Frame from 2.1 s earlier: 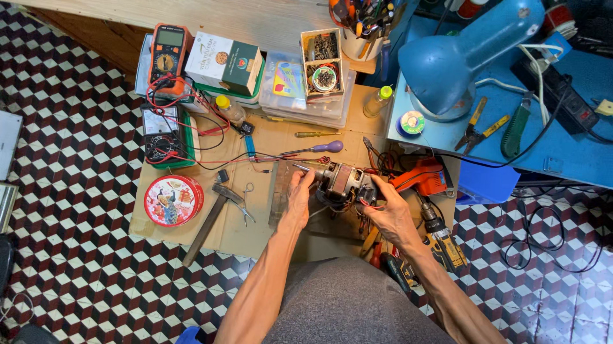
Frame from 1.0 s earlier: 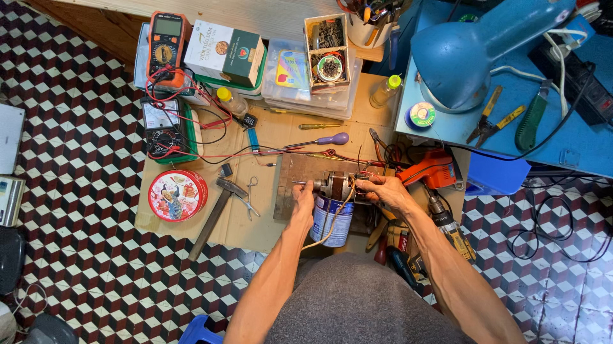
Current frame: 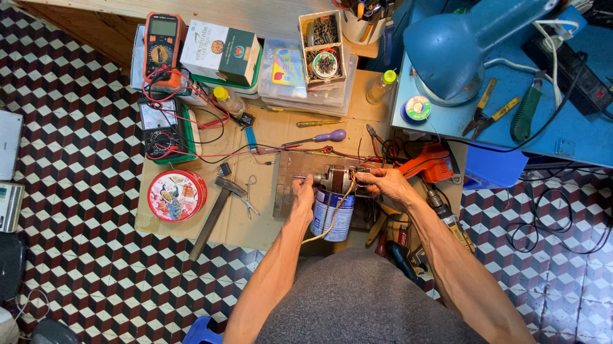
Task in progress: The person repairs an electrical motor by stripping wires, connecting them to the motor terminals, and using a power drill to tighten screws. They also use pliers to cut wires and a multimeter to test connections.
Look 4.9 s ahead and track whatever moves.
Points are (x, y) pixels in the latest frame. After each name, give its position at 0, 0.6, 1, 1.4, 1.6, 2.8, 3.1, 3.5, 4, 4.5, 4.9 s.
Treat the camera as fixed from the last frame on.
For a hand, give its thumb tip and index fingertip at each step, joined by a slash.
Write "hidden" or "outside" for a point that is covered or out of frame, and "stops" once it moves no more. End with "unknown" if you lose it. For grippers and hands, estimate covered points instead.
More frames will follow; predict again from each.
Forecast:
small electric motor: (339, 181) (340, 180) (338, 175) (330, 188) (323, 194) (348, 192) (347, 192) (347, 189) stops
left hand: (310, 176)/(308, 181) (309, 175)/(308, 179) (306, 168)/(308, 170) (298, 174)/(302, 176) (291, 179)/(295, 179) (346, 199)/(355, 178) (352, 199)/(359, 177) (351, 200)/(354, 176) (350, 201)/(353, 177) stops
right hand: (359, 175)/(364, 180) (361, 176)/(367, 178) (359, 188)/(369, 164) (343, 215)/(358, 184) (341, 220)/(349, 186) (353, 208)/(373, 197) (351, 204)/(370, 197) (355, 201)/(370, 195) (356, 201)/(369, 196) (354, 202)/(368, 197) (361, 202)/(368, 195)

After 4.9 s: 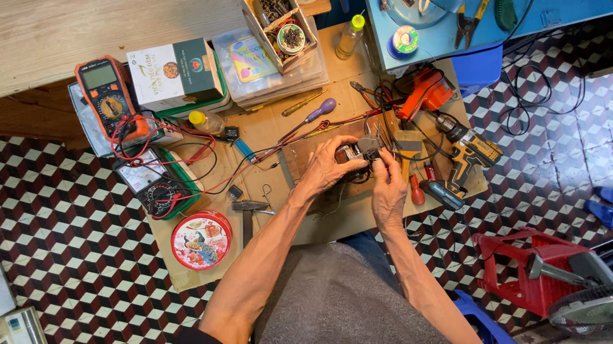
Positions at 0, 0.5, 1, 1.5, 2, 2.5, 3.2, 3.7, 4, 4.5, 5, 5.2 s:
small electric motor: (354, 154) (343, 156) (340, 158) (343, 159) (346, 156) (347, 155) (347, 154) (345, 152) (344, 151) (339, 154) (343, 158) (334, 159)
left hand: (364, 166)/(354, 142) (359, 163)/(349, 140) (358, 162)/(350, 141) (359, 167)/(353, 143) (364, 164)/(353, 142) (363, 164)/(353, 143) (355, 165)/(349, 138) (358, 163)/(348, 139) (358, 161)/(349, 137) (355, 164)/(346, 142) (327, 166)/(317, 151) (344, 195)/(332, 180)
right hand: (380, 161)/(381, 150) (386, 161)/(376, 152) (372, 162)/(382, 151) (372, 165)/(380, 155) (375, 163)/(378, 155) (374, 163)/(374, 157) (370, 164)/(371, 154) (367, 164)/(369, 151) (364, 163)/(368, 150) (359, 167)/(362, 152) (411, 168)/(409, 150) (391, 180)/(383, 166)

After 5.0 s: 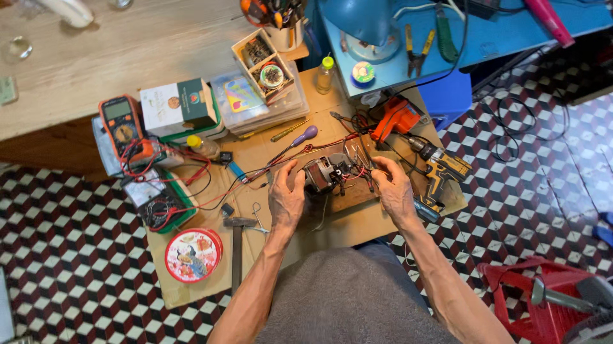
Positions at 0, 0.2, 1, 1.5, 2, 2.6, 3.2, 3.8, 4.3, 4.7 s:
thin red and black motor wires: (352, 175) (346, 183) (353, 190) (348, 185) (335, 189) (339, 179) (341, 178) (343, 179) stops
left hand: (301, 172)/(294, 161) (316, 196)/(305, 183) (346, 182)/(349, 181) (329, 191)/(338, 190) (328, 195)/(329, 192) (335, 186)/(334, 181) (334, 185)/(335, 182) (334, 188)/(330, 185) (332, 192)/(330, 187) (331, 192)/(328, 188)
right hand: (375, 173)/(375, 159) (358, 184)/(353, 174) (363, 199)/(364, 202) (380, 176)/(380, 189) (345, 194)/(336, 187) (347, 183)/(344, 182) (350, 179)/(348, 183) (352, 170)/(346, 172) (348, 182)/(345, 183) (354, 175)/(351, 178)

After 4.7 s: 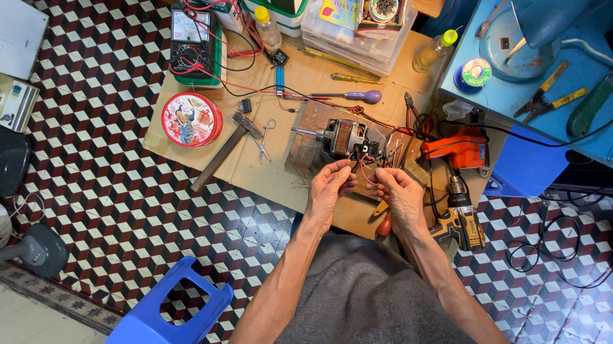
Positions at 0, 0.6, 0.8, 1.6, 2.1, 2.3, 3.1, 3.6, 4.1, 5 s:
left hand: (347, 169)/(347, 163) (349, 170)/(346, 164) (354, 173)/(351, 168) (366, 178)/(365, 173) (364, 179)/(366, 175) (360, 189)/(364, 177) (350, 167)/(349, 165) (356, 169)/(359, 166) (359, 163)/(361, 161) (358, 160)/(361, 163)
right hand: (382, 170)/(377, 172) (376, 183)/(374, 186) (380, 186)/(373, 188) (379, 196)/(373, 193) (375, 191)/(374, 189) (371, 189)/(369, 187) (357, 187)/(357, 174) (367, 183)/(371, 172) (370, 172)/(370, 166) (366, 168)/(370, 161)

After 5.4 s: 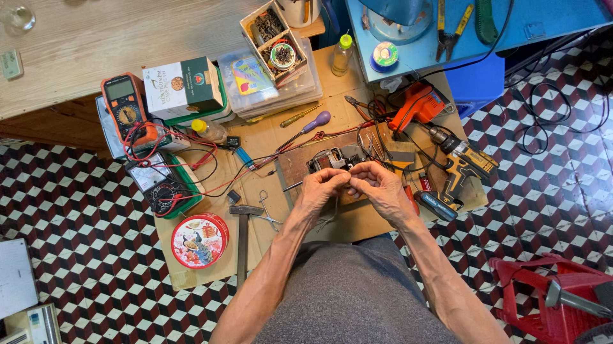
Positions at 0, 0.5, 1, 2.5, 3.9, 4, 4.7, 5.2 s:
thin red and black motor wires: (349, 173) (353, 172) (354, 173) (358, 172) (358, 176) stops
left hand: (345, 176)/(347, 177) (351, 181)/(348, 178) (351, 181)/(348, 179) (354, 183)/(353, 177) stops
right hand: (354, 180)/(351, 173) (359, 173)/(361, 178) (360, 179)/(357, 177) (362, 172)/(363, 186) (369, 190)/(365, 186) (369, 189)/(367, 187) (365, 191)/(363, 182) (366, 181)/(366, 188)

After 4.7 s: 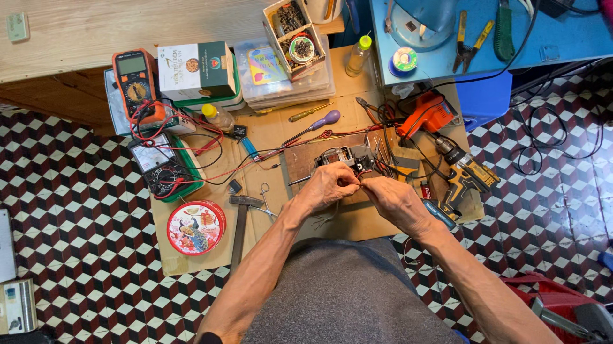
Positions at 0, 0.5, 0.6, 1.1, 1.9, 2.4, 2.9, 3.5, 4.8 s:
right hand: (366, 192)/(365, 183) (367, 182)/(365, 190) (370, 189)/(372, 182) (371, 192)/(367, 183) (374, 193)/(367, 184) (367, 184)/(366, 188) (373, 190)/(368, 182) (371, 181)/(369, 186) (435, 188)/(430, 183)

